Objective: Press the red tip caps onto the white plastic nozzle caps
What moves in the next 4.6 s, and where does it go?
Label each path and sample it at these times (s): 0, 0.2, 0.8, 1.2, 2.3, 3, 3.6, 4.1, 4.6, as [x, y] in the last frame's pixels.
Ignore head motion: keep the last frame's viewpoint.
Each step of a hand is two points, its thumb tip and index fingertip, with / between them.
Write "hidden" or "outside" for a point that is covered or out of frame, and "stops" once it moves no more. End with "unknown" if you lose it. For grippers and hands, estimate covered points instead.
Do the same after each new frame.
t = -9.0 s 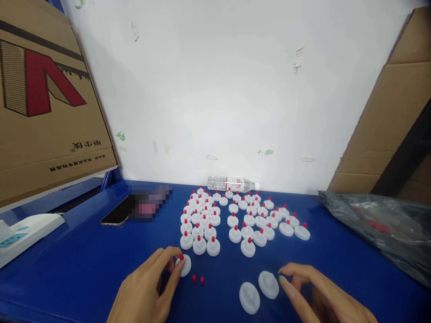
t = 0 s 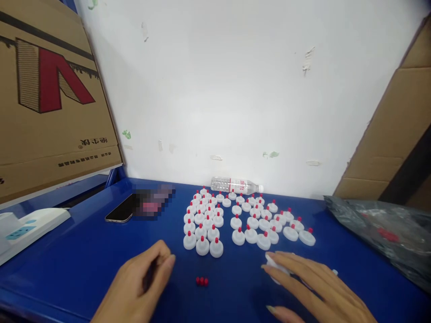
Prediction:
red tip cap: hidden [187, 272] [190, 277] [192, 279] [205, 278] stops
white plastic nozzle cap: [274, 269] [266, 269] [273, 276] [283, 272] stops
white plastic nozzle cap: [307, 238] [307, 238] [307, 238] [307, 238] [307, 238] [306, 237] [299, 205] [241, 242] [243, 240]
red tip cap: [310, 231] [310, 231] [310, 231] [310, 231] [310, 231] [309, 228] [292, 210] [263, 225] [232, 241]
left hand: [179, 258]/[167, 280] [188, 273]/[188, 282] [188, 274]/[196, 279] [190, 277]/[198, 285] [203, 207]/[207, 210] [203, 200]/[208, 202] [197, 219]/[210, 204] [244, 262]/[229, 249] [239, 243]/[228, 243]
right hand: [279, 298]/[266, 268] [272, 296]/[258, 265] [278, 292]/[267, 271] [277, 285]/[267, 254] [309, 203]/[300, 203] [309, 226]/[307, 230] [295, 211]/[291, 209] [245, 248]/[230, 236] [244, 249]/[234, 235]

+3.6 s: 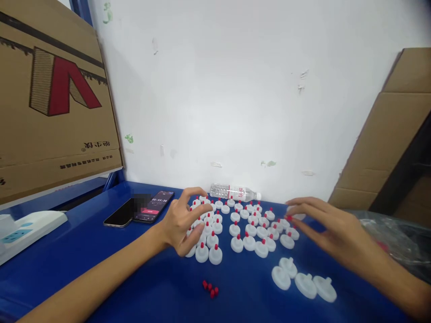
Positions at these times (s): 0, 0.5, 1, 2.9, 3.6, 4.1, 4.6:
white plastic nozzle cap: [296, 214] [242, 248] [245, 246] [319, 261] stops
white plastic nozzle cap: [288, 241] [288, 241] [288, 241] hidden hidden [256, 262] [254, 265]
red tip cap: [290, 218] [263, 232] [234, 247] hidden hidden hidden hidden
red tip cap: [290, 234] [290, 234] [290, 234] hidden hidden [243, 258] hidden
left hand: [200, 225]/[213, 210] [245, 268]/[230, 256] [240, 250]/[229, 249] [224, 249]/[239, 252] [243, 270]/[246, 274] [237, 260]/[245, 263] [238, 262]/[238, 272]
right hand: [293, 219]/[289, 217] [246, 254]/[232, 242] [245, 256]/[236, 241] unknown

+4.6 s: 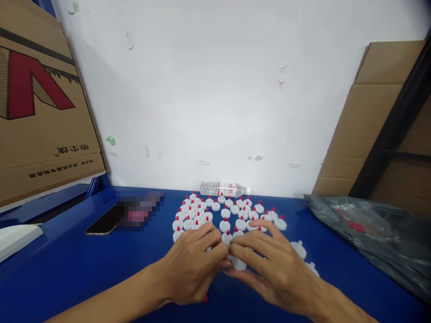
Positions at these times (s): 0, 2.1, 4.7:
white plastic nozzle cap: [237, 261] [273, 238] [273, 238]
left hand: [223, 259]/[222, 269] [217, 251]/[214, 263] [219, 266]/[215, 273]

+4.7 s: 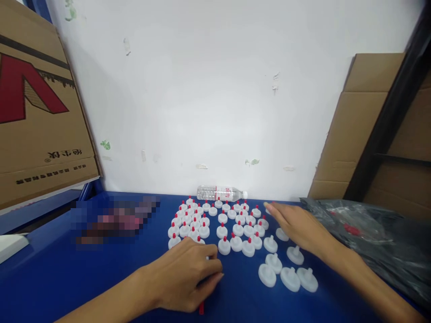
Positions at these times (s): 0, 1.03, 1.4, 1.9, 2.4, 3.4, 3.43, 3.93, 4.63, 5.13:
white plastic nozzle cap: hidden [264, 216] [277, 217] [281, 227] stops
white plastic nozzle cap: [263, 223] [263, 223] [263, 223] [263, 223] [257, 231] [232, 261] [230, 259] hidden hidden hidden
white plastic nozzle cap: [259, 231] [259, 231] [259, 231] [259, 231] [259, 231] [259, 231] [259, 231] [259, 231] [261, 229] [264, 217]
left hand: [216, 276]/[211, 284] [214, 251]/[205, 269] [216, 275]/[214, 281] [214, 273]/[210, 280] [214, 254]/[211, 267] [216, 255]/[210, 274] [215, 252]/[208, 272] [216, 261]/[219, 267] [215, 271]/[213, 279] [212, 253]/[220, 258]

